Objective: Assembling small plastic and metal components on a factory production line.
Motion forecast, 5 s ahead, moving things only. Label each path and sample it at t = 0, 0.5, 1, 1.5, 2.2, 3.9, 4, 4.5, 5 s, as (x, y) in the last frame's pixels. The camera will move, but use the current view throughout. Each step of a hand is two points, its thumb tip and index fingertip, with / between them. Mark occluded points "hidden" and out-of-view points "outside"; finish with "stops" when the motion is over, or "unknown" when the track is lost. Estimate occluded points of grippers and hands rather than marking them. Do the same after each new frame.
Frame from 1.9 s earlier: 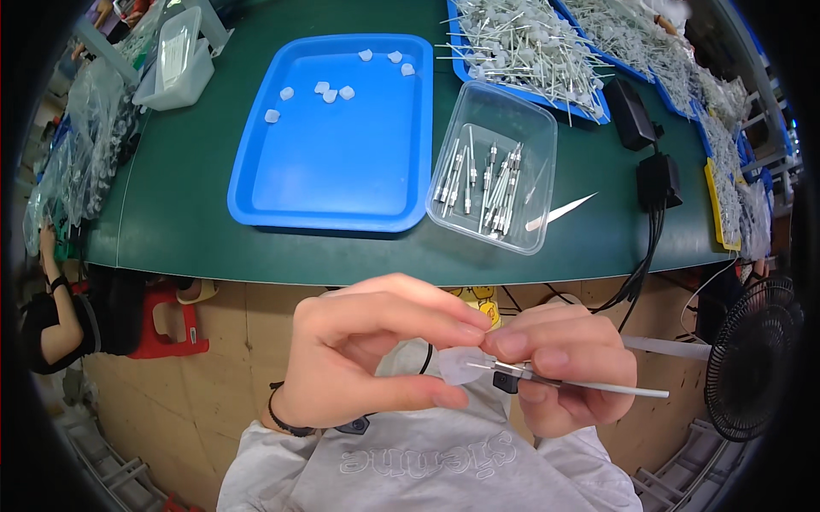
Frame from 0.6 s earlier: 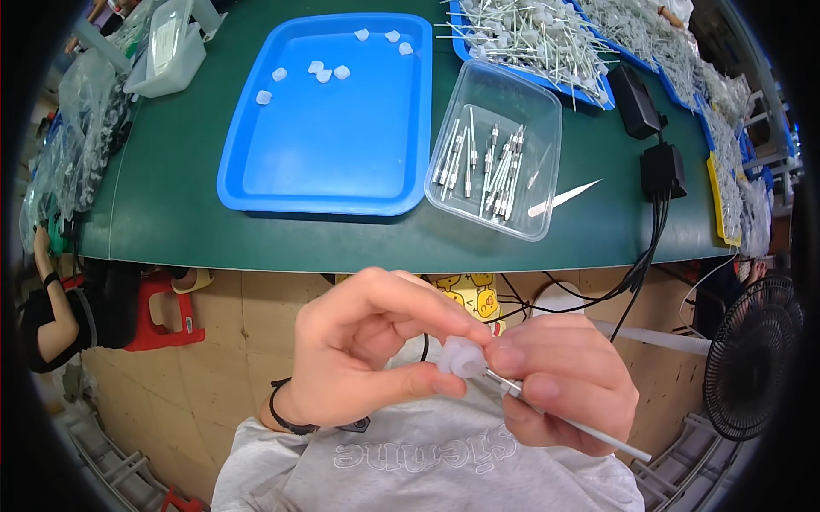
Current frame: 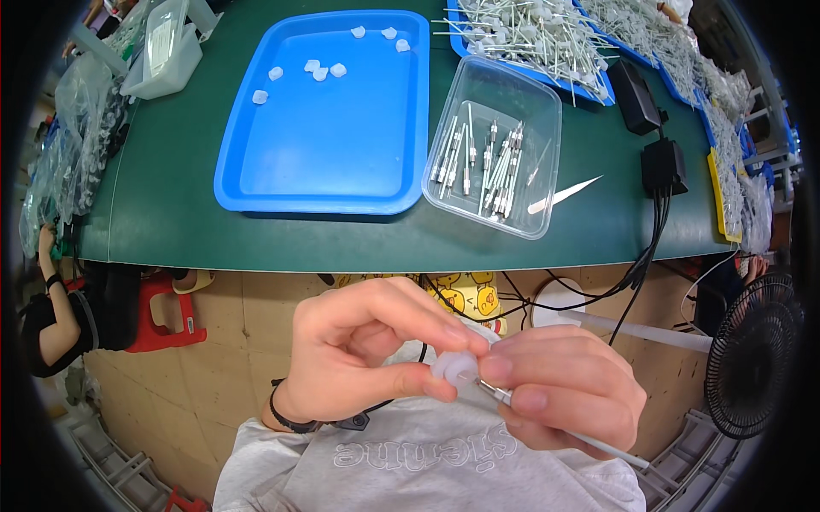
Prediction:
white plastic cap: (456, 370) (464, 381) (459, 409) (494, 352) (504, 362) hidden hidden hidden hidden
white rod with metal tip: (555, 421) (565, 428) (559, 438) (534, 285) (557, 295) hidden hidden hidden hidden
left hand: (447, 395)/(448, 338) (473, 403)/(452, 362) (465, 430)/(450, 389) (462, 365)/(473, 333) (478, 367)/(490, 342) (358, 211)/(347, 195) stops
right hand: (492, 402)/(522, 392) (492, 407)/(529, 398) (476, 397)/(505, 394) (509, 317)/(508, 302) (521, 339)/(523, 314) (535, 54)/(536, 42) (529, 138)/(529, 130) (488, 160)/(484, 150) (451, 167)/(489, 187)

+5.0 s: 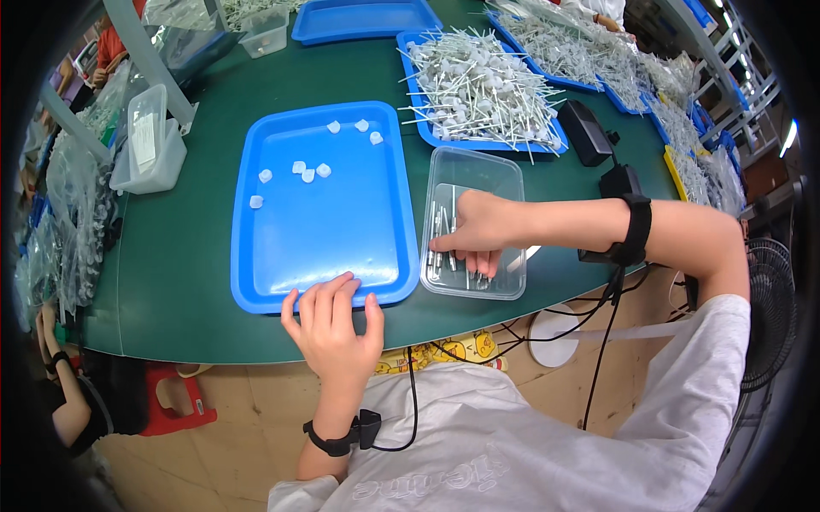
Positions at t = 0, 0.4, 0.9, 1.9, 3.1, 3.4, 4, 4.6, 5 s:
white plastic cap: (255, 201) (255, 201) (255, 201) (255, 201) (255, 201) (255, 201) (271, 236) (308, 302) (357, 320)
bunch of white metal-tipped rods: (474, 266) (462, 264) (462, 262) (488, 257) (510, 213) (546, 234) (534, 236) (530, 243) (505, 321)
right hand: (437, 248)/(471, 258) (437, 252)/(457, 254) (439, 258)/(452, 257) (491, 260)/(508, 256) (516, 195)/(527, 223) (543, 216)/(554, 242) (536, 222)/(545, 243) (539, 233)/(538, 252) (519, 299)/(514, 329)

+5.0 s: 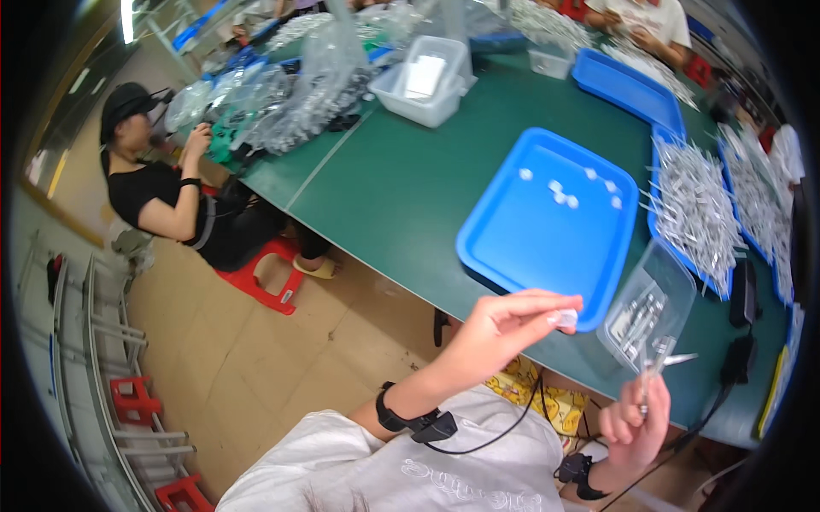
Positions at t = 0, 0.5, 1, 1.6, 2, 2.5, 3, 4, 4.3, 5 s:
white plastic cap: (564, 317) (582, 348) (578, 371) (570, 376) (579, 373) (571, 379) (575, 378) (568, 381) (566, 379) (560, 400)
white rod with metal tip: hidden (577, 413) (566, 425) (567, 432) (568, 432) (572, 431) (575, 432) (573, 427) (570, 427) (567, 441)
bunch of white metal-tipped rods: (651, 378) (584, 429) (578, 441) (580, 446) (581, 445) (588, 441) (591, 444) (588, 439) (585, 438) (582, 447)
left hand: (554, 318)/(573, 303) (565, 352)/(587, 329) (565, 369)/(579, 350) (561, 384)/(562, 359) (564, 373)/(577, 348) (553, 392)/(556, 361) (551, 390)/(578, 353) (546, 398)/(568, 364) (544, 392)/(569, 361) (544, 412)/(568, 382)
right hand: (657, 376)/(640, 396) (581, 437)/(554, 456) (572, 451)/(547, 463) (571, 464)/(547, 469) (573, 463)/(549, 469) (581, 455)/(549, 465) (585, 457)/(555, 468) (582, 452)/(550, 462) (578, 454)/(548, 462) (578, 464)/(547, 470)

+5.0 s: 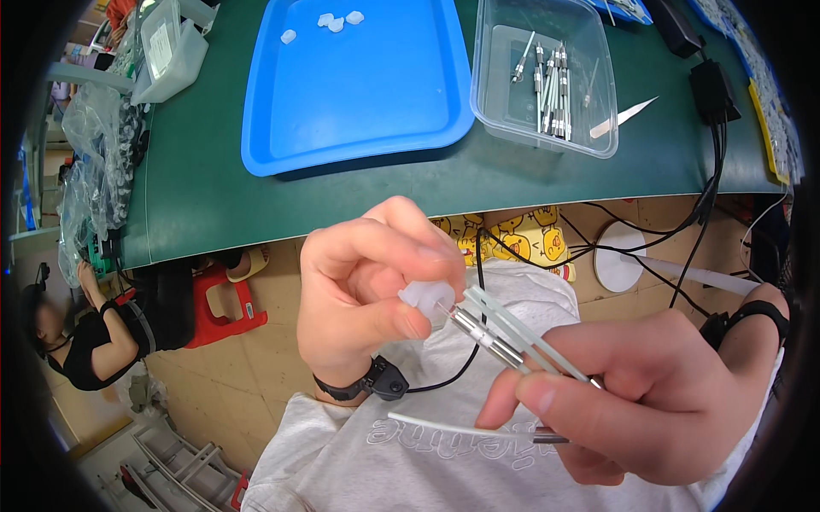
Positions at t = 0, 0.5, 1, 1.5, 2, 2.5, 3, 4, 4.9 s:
white plastic cap: (428, 302) (440, 316) (454, 327) (494, 325) (521, 333) (466, 311) (361, 158) (507, 207) (530, 248)
white rod with metal tip: (506, 355) (511, 357) (512, 354) (549, 338) (567, 340) (538, 338) (467, 139) (606, 163) (633, 196)
bunch of white metal-tipped rods: (543, 352) (544, 352) (550, 353) (588, 348) (603, 345) (592, 350) (577, 239) (651, 134) (680, 159)
left hand: (412, 337)/(426, 258) (435, 361)/(438, 288) (463, 360)/(449, 308) (435, 332)/(482, 287) (491, 345)/(516, 300) (450, 308)/(462, 272) (338, 168)/(369, 137) (485, 218)/(497, 178) (509, 254)/(528, 211)
right hand: (547, 398)/(498, 418) (543, 393)/(504, 424) (541, 389)/(508, 416) (570, 345)/(584, 398) (586, 338)/(599, 383) (575, 345)/(557, 406) (595, 238)/(574, 301) (556, 187)/(539, 147) (568, 227)/(565, 188)

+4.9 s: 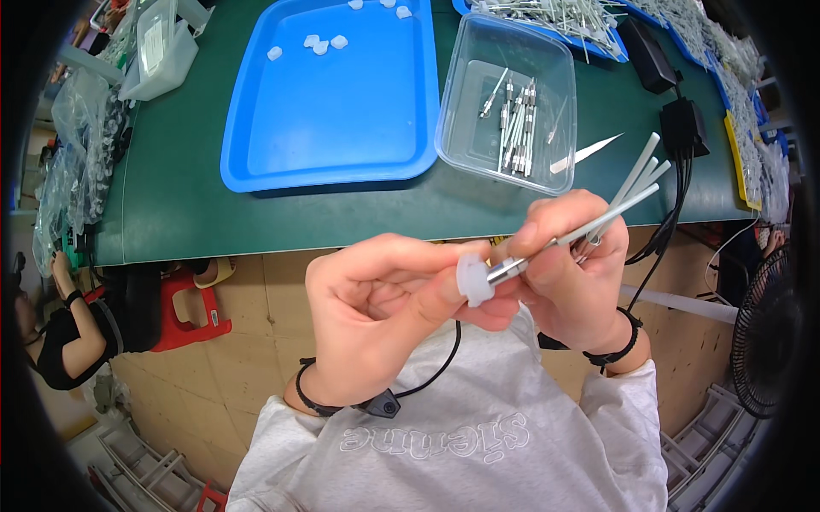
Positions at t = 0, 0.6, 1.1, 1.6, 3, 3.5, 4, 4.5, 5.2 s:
white plastic cap: (474, 279) (462, 328) (471, 344) (471, 205) hidden hidden hidden hidden hidden
white rod with metal tip: (570, 237) (573, 288) (585, 294) (558, 152) hidden hidden hidden hidden hidden
bunch of white metal-tipped rods: (618, 205) (625, 255) (618, 264) (588, 135) (559, 18) (587, 60) (683, 299) (595, 446) (562, 443)
white plastic cap: (320, 47) (320, 47) (320, 47) (320, 47) (324, 47) (313, 19) (456, 277) (449, 346) (476, 349)
left hand: (454, 284)/(474, 247) (442, 326)/(460, 295) (456, 350)/(457, 311) (441, 251)/(436, 205) (325, 53)/(325, 39) (323, 25)/(316, 12) (405, 304)/(437, 209) (422, 366)/(448, 262) (456, 363)/(467, 294)
right hand: (508, 262)/(507, 229) (521, 350)/(521, 288) (529, 366)/(512, 312) (530, 171)/(512, 155) outside/(534, 18) (591, 29)/(546, 68) (653, 304)/(619, 246) (527, 482)/(531, 418) (486, 477)/(524, 406)

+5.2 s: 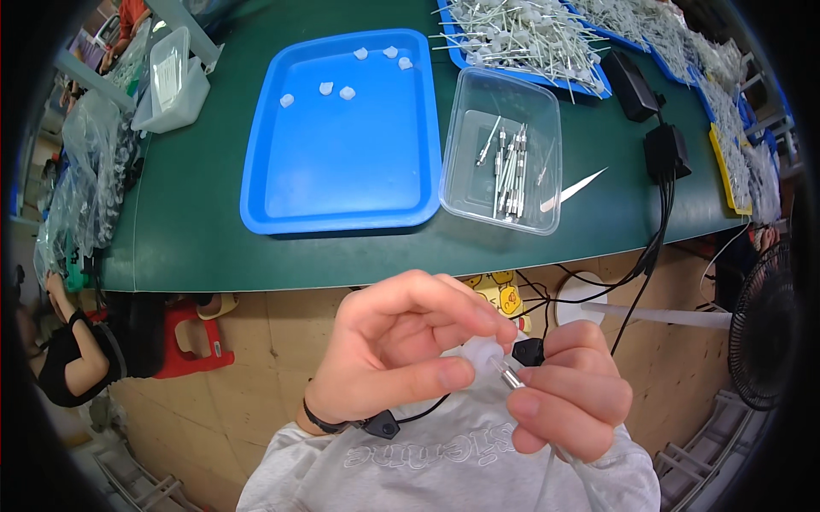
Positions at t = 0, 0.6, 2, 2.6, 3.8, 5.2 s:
bunch of white metal-tipped rods: (551, 429) (559, 431) (576, 424) (582, 430) (559, 411) (522, 253)
white plastic cap: (479, 361) (502, 373) (522, 372) (526, 381) (509, 384) (489, 292)
left hand: (464, 372)/(471, 320) (475, 379)/(480, 331) (471, 393)/(491, 352) (464, 406)/(497, 366) (495, 396)/(492, 363) (460, 301)/(465, 273)
right hand: (493, 462)/(518, 401) (507, 463)/(529, 405) (540, 460)/(537, 408) (538, 468)/(536, 415) (500, 417)/(515, 390) (515, 226)/(481, 256)

